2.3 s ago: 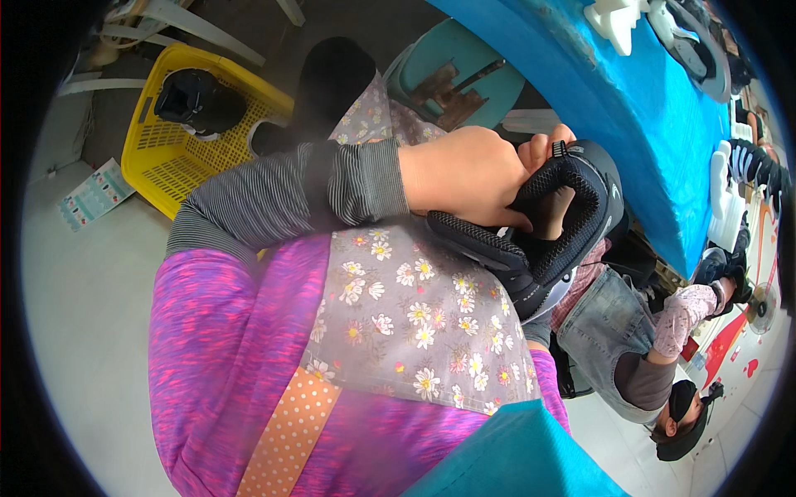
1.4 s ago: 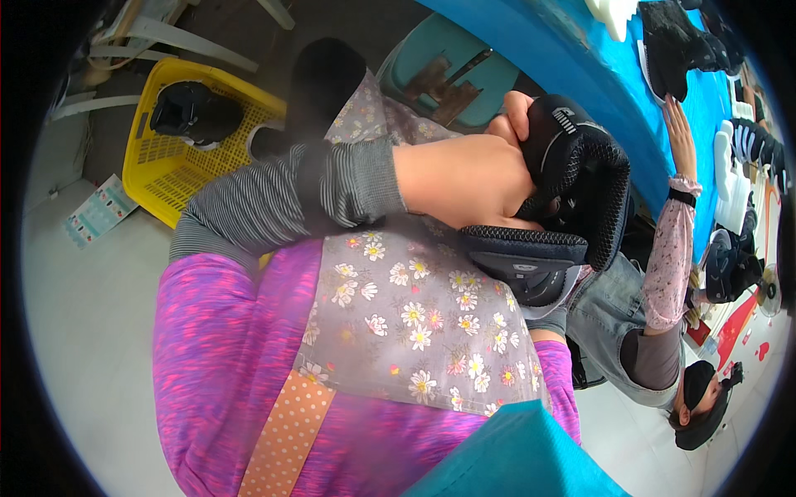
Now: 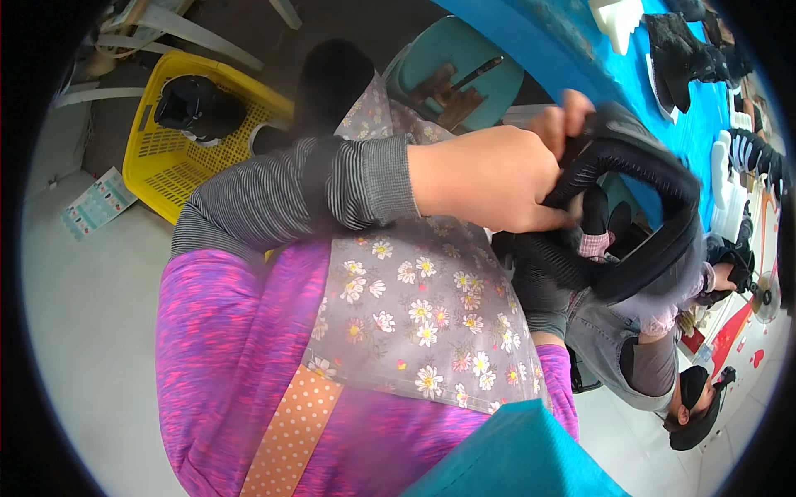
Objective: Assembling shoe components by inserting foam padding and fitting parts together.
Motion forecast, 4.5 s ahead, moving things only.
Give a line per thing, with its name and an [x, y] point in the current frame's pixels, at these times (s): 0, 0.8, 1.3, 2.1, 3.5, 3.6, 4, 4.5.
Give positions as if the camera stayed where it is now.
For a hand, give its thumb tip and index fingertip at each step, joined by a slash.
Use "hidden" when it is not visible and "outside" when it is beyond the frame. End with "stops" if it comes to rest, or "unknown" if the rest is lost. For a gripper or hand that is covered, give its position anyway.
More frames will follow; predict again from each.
black padded shoe upper: [609, 211] [598, 227] [596, 230] [583, 243] [568, 227] [572, 230] [573, 237] [574, 250]
left hand: [564, 220]/[515, 192] [577, 185]/[544, 197] [544, 215]/[546, 195] [525, 165]/[520, 144] [543, 227]/[521, 204] [535, 224]/[510, 197] [528, 242]/[498, 210] [541, 234]/[516, 211]
right hand: [603, 133]/[578, 124] [557, 133]/[537, 130] [650, 202]/[643, 175] [574, 156]/[579, 127] [587, 169]/[568, 148] [593, 169]/[583, 147] [598, 168]/[576, 136] [553, 180]/[530, 169]

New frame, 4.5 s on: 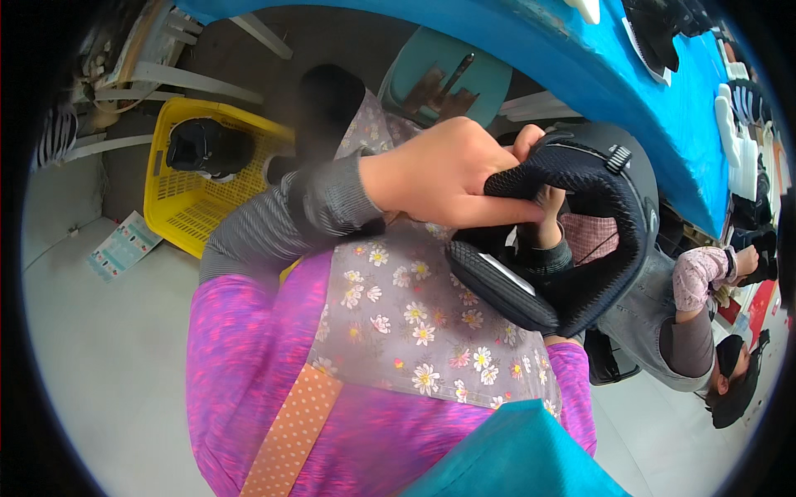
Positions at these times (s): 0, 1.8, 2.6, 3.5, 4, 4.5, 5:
black padded shoe upper: [572, 234] [617, 187] [608, 150] [606, 178] [590, 180] [362, 46] [364, 27]
left hand: [530, 221]/[505, 202] [537, 229]/[496, 213] [513, 209]/[487, 191] [520, 147]/[516, 125] [513, 105]/[518, 70] [422, 34]/[418, 10] [384, 19]/[419, 21]
right hand: [540, 165]/[520, 159] [591, 130]/[554, 126] [587, 137]/[567, 107] [556, 136]/[552, 100] [539, 119]/[552, 89] [465, 50]/[485, 36] [483, 63]/[493, 54]

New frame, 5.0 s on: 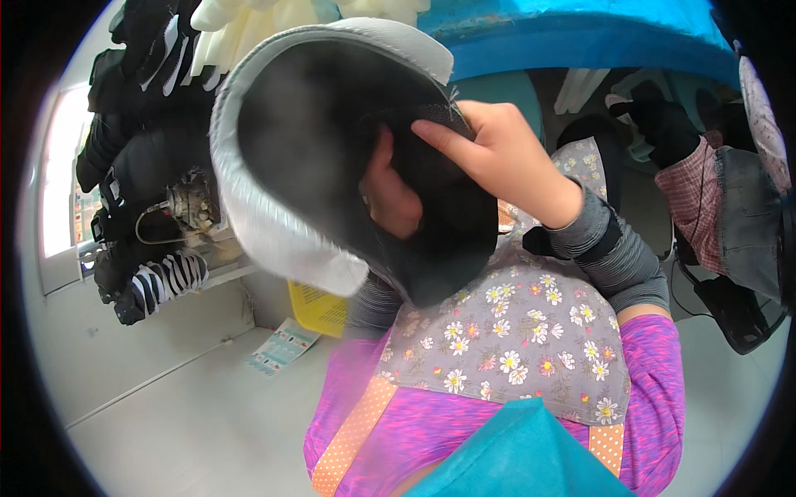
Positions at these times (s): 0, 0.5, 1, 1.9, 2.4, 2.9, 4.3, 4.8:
black padded shoe upper: [354, 155] [422, 141] [376, 150] [385, 102] [361, 142] [378, 266] [421, 244] [427, 246]
left hand: [373, 132]/[400, 113] [418, 152]/[449, 144] [371, 159]/[407, 135] [344, 165]/[387, 127] [343, 213]/[331, 198] [393, 282]/[393, 292] [445, 242]/[444, 248] [452, 257]/[451, 267]
right hand: [425, 136]/[436, 117] [469, 37]/[459, 39] [439, 114]/[455, 116] [423, 128]/[427, 107] [509, 150]/[496, 125] [558, 160]/[550, 149] [559, 180]/[556, 172] [569, 184]/[564, 175]

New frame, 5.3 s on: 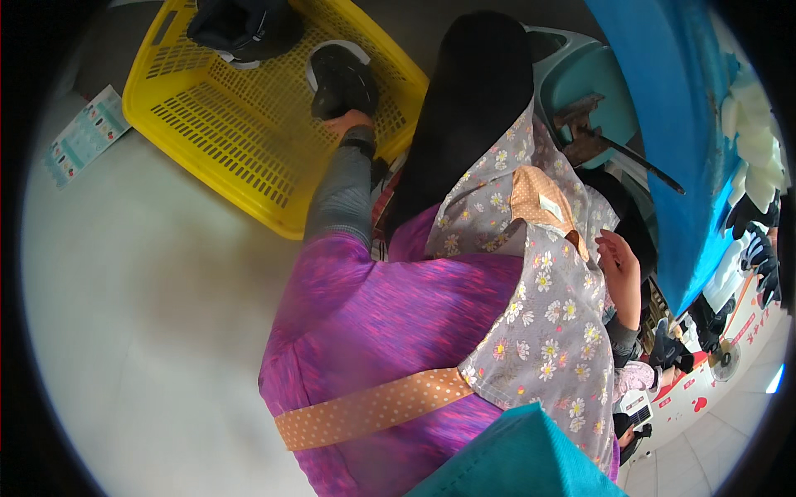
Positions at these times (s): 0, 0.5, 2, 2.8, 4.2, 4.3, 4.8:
black shoe upper with white edge: [749, 216] [749, 216] [749, 216] [749, 216] [749, 216] [749, 216] [752, 200]
left hand: [354, 116]/[339, 122] [363, 92]/[350, 101] [394, 98]/[382, 89] [363, 107]/[348, 103] [347, 103]/[339, 98] [351, 82]/[343, 83] [415, 20]/[414, 35]
right hand: [603, 248]/[602, 232] [597, 250]/[596, 238] [581, 268]/[580, 253] [573, 261]/[575, 242] [590, 231]/[589, 225] [617, 229]/[615, 224] [726, 217]/[719, 201]

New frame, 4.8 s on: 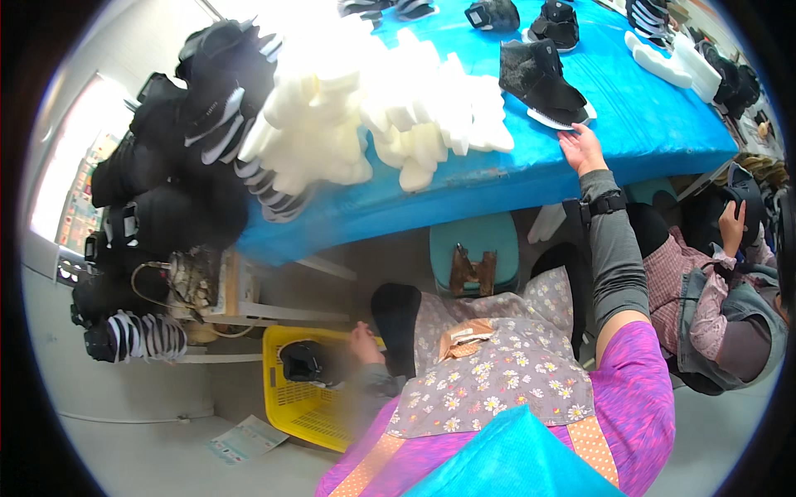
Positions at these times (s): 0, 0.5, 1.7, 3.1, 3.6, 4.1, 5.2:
black shoe upper with white edge: [544, 84] [544, 84] [586, 150] [568, 102] [553, 124] stops
white foam padding strip: hidden hidden [512, 114] [512, 90] [565, 99] [609, 95] [481, 220]
white foam padding strip: hidden hidden hidden [493, 57] [560, 30] [228, 42] hidden
left hand: [360, 322]/[367, 328] [386, 305]/[391, 310] [486, 133]/[484, 129] [489, 109]/[495, 107] [539, 151]/[536, 132] [264, 47]/[228, 24] [409, 192]/[374, 137]
right hand: [572, 121]/[566, 124] [574, 116]/[570, 115] [621, 188]/[615, 179] [597, 131]/[609, 130] [544, 185]/[552, 153] [662, 209]/[678, 174] [555, 284]/[577, 242]

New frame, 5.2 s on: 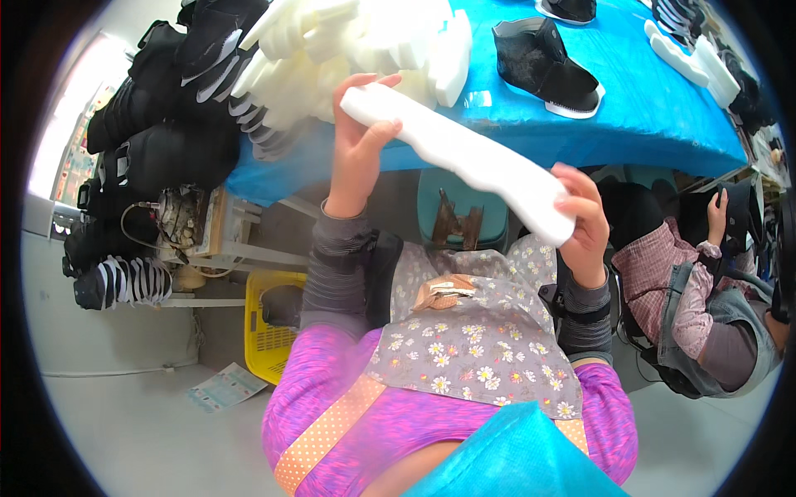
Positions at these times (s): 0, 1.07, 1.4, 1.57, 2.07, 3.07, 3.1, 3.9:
black shoe upper with white edge: [545, 68] [545, 68] [545, 68] [545, 68] [549, 66] [537, 144] [531, 141] [533, 131]
white foam padding strip: [463, 155] [470, 218] [484, 209] [521, 166] [593, 181] [539, 93] [520, 82] [550, 104]
left hand: [392, 123]/[362, 69] [466, 173]/[498, 149] [459, 150]/[484, 127] [487, 173]/[491, 138] [519, 40]/[496, 32] [535, 136]/[521, 108] [531, 133]/[519, 107] [511, 135]/[482, 95]
right hand: [537, 234]/[563, 191] [483, 209]/[490, 176] [505, 194]/[502, 153] [552, 165]/[550, 143] [624, 193]/[619, 184] [587, 103]/[574, 82] [570, 90]/[557, 71] [579, 115]/[581, 90]

